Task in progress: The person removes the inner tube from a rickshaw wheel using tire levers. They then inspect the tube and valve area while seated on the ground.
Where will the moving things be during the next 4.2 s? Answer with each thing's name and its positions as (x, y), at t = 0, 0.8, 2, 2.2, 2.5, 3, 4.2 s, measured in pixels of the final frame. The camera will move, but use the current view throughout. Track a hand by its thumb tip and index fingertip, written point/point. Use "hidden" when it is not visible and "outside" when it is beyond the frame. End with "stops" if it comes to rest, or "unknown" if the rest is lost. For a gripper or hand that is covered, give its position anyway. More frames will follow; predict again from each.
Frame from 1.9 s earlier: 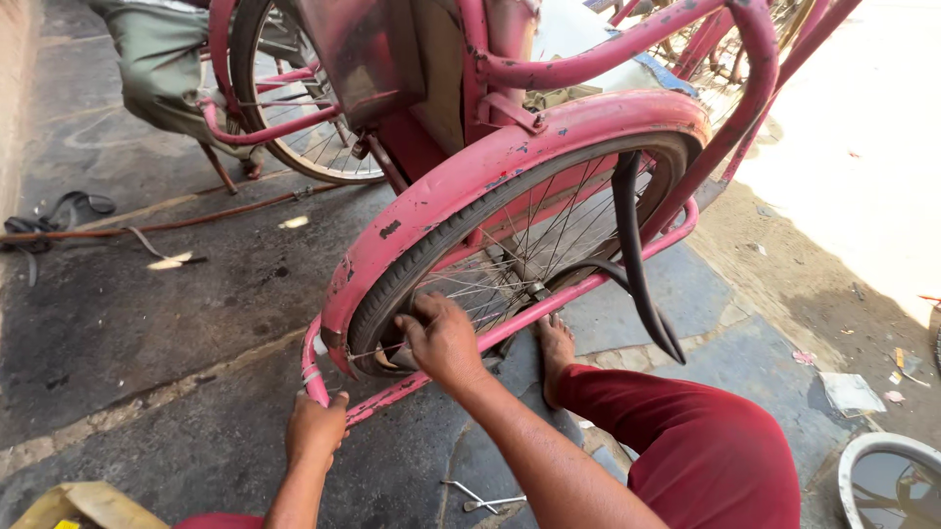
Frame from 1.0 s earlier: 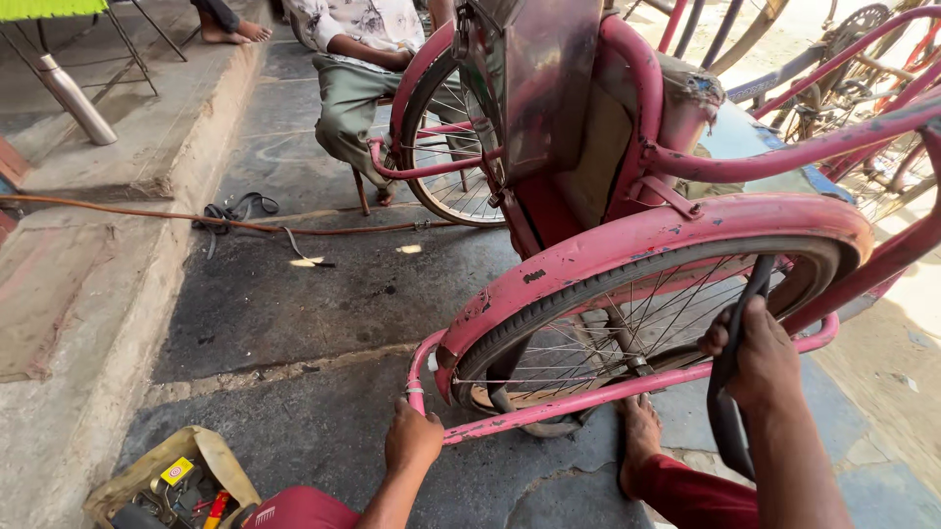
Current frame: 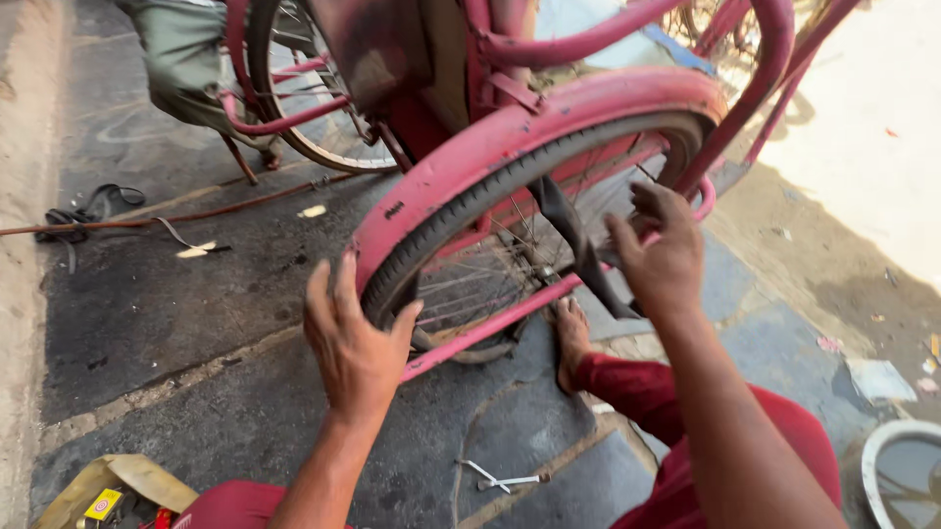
black rubber inner tube: (579, 247) (579, 247) (579, 247) (579, 247) (579, 247) (579, 247) (524, 306)
left hand: (418, 311)/(347, 260) (381, 268)/(341, 173) (386, 249)/(355, 188) (374, 179)/(388, 193) (393, 161)/(413, 207) (395, 164)/(418, 203) (380, 171)/(393, 196)
right hand: (612, 221)/(639, 188) (401, 272)/(406, 226) (441, 277)/(433, 230) (454, 270)/(427, 232) (451, 273)/(426, 244) (445, 292)/(434, 246) (462, 257)/(451, 241)

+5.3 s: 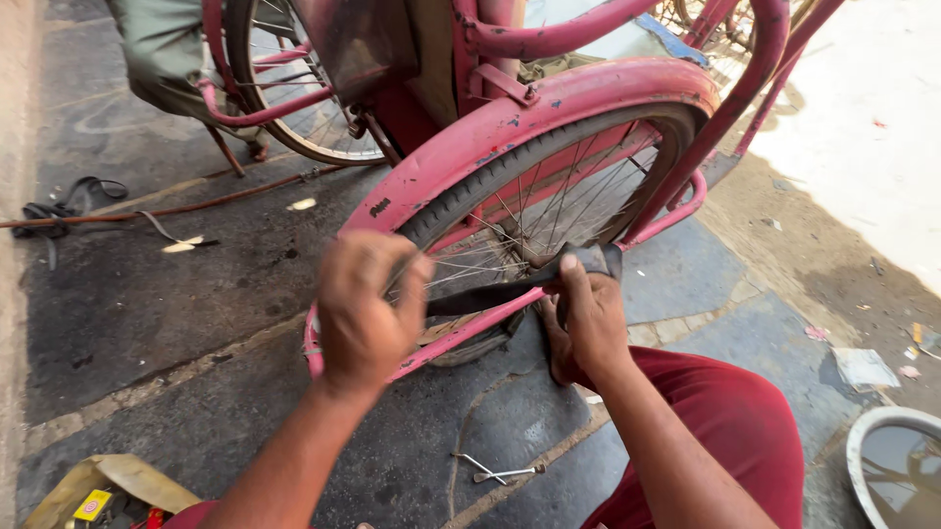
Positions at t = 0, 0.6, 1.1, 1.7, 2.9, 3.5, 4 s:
black rubber inner tube: (507, 292) (500, 361) (510, 323) (526, 239) (524, 319) (526, 250) (508, 279)
left hand: (428, 257)/(409, 247) (430, 346)/(425, 345) (409, 325)/(399, 314) (444, 376)/(412, 382) (479, 347)/(429, 317) (447, 372)/(425, 364) (406, 419)/(387, 421)
right hand: (566, 259)/(536, 272) (499, 412)/(526, 360) (569, 339)/(576, 309) (563, 224)/(582, 166) (611, 313)/(641, 292) (658, 179)/(665, 146) (650, 233)/(645, 215)

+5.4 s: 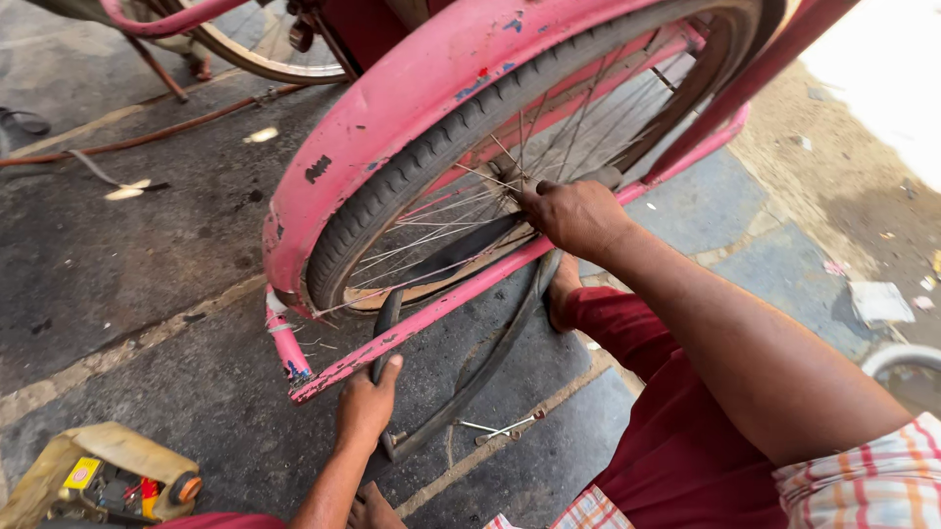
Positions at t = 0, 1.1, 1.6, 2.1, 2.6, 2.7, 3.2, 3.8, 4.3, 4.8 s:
black rubber inner tube: (468, 247) (499, 197) (545, 166) (544, 203) (488, 268) (491, 273) (512, 295) (532, 301) stops
slim metal wrench: (510, 428) (510, 428) (510, 428) (510, 428) (510, 428) (510, 428) (510, 428) (440, 445) (423, 448) (426, 447)
left hand: (398, 356)/(387, 371) (328, 373)/(327, 380) (328, 333)/(338, 354) unknown
right hand: (531, 216)/(532, 201) (685, 50)/outside (673, 83)/(704, 51) (649, 112)/(681, 65) (588, 278)/(598, 270) (551, 330)/(558, 312) (517, 426)/(512, 404) (475, 451)/(459, 437) (444, 453)/(439, 433) (414, 412)/(412, 403)

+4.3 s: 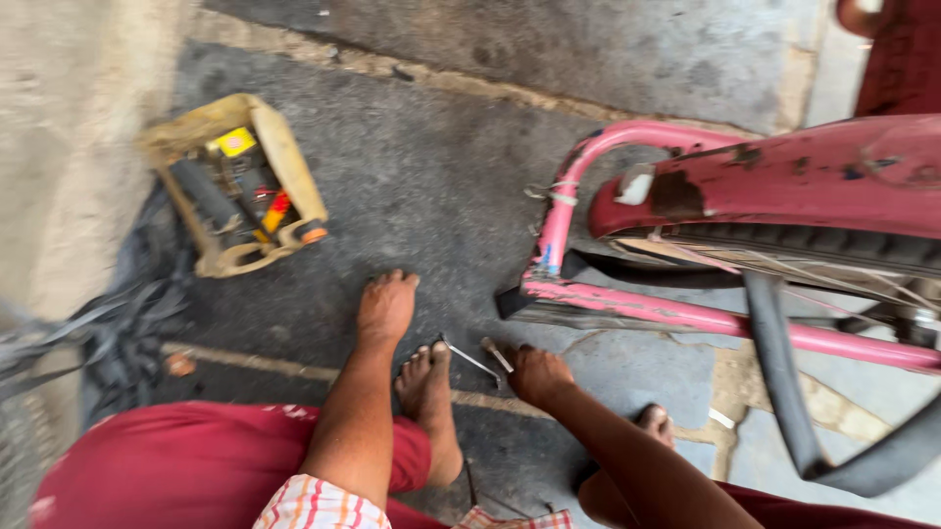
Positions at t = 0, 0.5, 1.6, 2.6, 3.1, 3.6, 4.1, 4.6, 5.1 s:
black rubber inner tube: (776, 367) (760, 366) (764, 345) (771, 338) (794, 333) (869, 339) (849, 323) (895, 351) (894, 352)
small metal valve pin: hidden hidden hidden hidden hidden hidden hidden (678, 379) (659, 383)
slim metal wrench: (498, 357) (519, 372) (519, 372) (519, 372) hidden hidden hidden hidden hidden
left hand: (413, 279)/(413, 276) (520, 326)/(523, 321) (572, 309)/(534, 254) (567, 350)/(558, 292) (543, 367)/(554, 353) (574, 391)/(571, 380) (622, 417)/(618, 373) (641, 398)/(639, 362) (649, 402)/(637, 372)
right hand: (507, 373)/(510, 350) (521, 328)/(520, 316) (567, 300)/(560, 297) (577, 297)/(576, 298) (623, 279)/(618, 276) (580, 363)/(573, 358) (670, 360)/(666, 352) (705, 387)/(693, 384) (681, 393)/(676, 383)

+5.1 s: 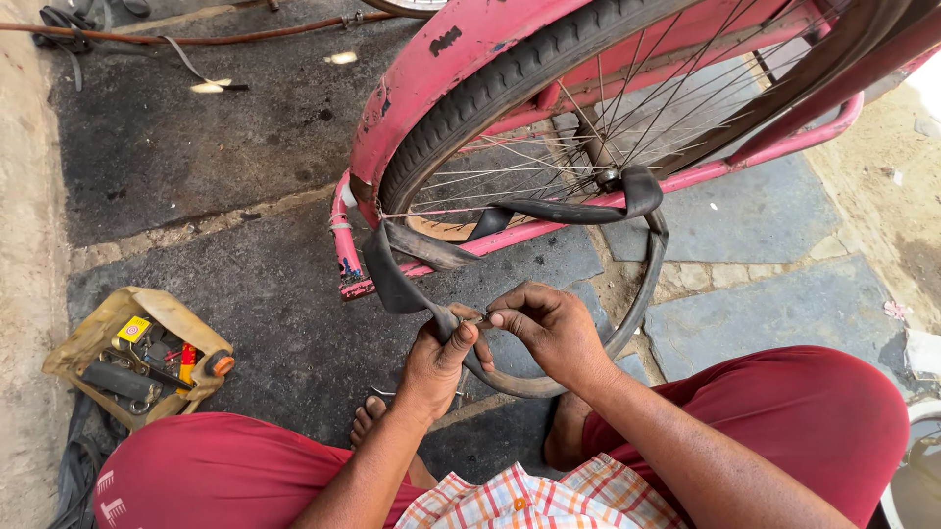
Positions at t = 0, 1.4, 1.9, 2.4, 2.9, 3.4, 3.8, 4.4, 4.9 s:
left hand: (467, 332)/(481, 324) (473, 320)/(479, 311) (480, 332)/(479, 323) (475, 323)/(484, 322) (476, 324)/(490, 323) (481, 331)/(486, 326) (481, 339)/(490, 339) (472, 335)/(478, 333) (464, 338)/(461, 326)
right hand: (497, 316)/(496, 313) (505, 305)/(502, 301) (498, 309)/(502, 321) (501, 316)/(493, 297) (500, 318)/(490, 294) (491, 318)/(479, 297) (489, 312)/(478, 302) (477, 324)/(495, 332) (497, 303)/(503, 293)

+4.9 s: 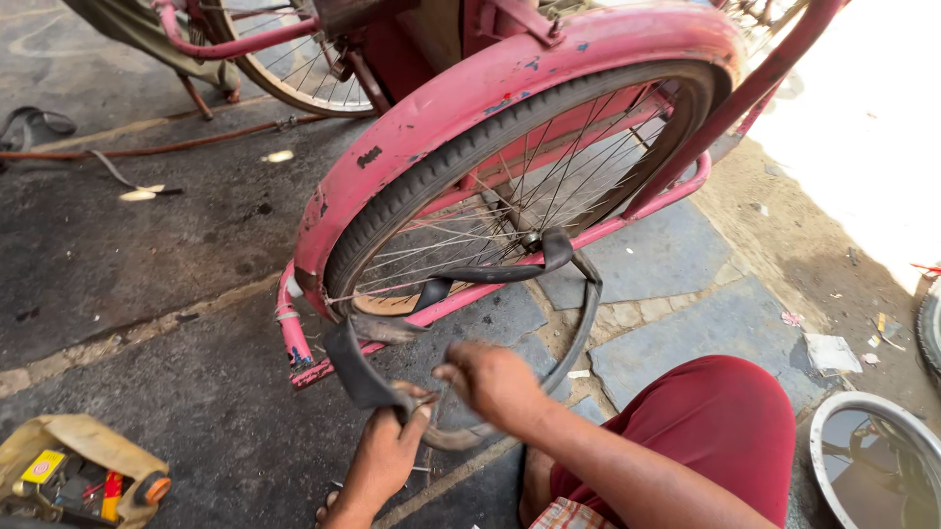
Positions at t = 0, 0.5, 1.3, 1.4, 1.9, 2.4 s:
black rubber inner tube: (485, 275) (439, 288) (526, 226) (531, 228) (524, 241) (509, 245)
left hand: (421, 410)/(417, 398) (349, 402)/(346, 405) (369, 342)/(370, 340) (367, 334)/(371, 331) (370, 331)/(351, 319) (376, 354)/(375, 348)
right hand: (446, 369)/(451, 358) (548, 225)/(552, 206) (699, 114)/(709, 75) (715, 109)/(733, 75) (700, 197)/(703, 186) (669, 219)/(688, 195)

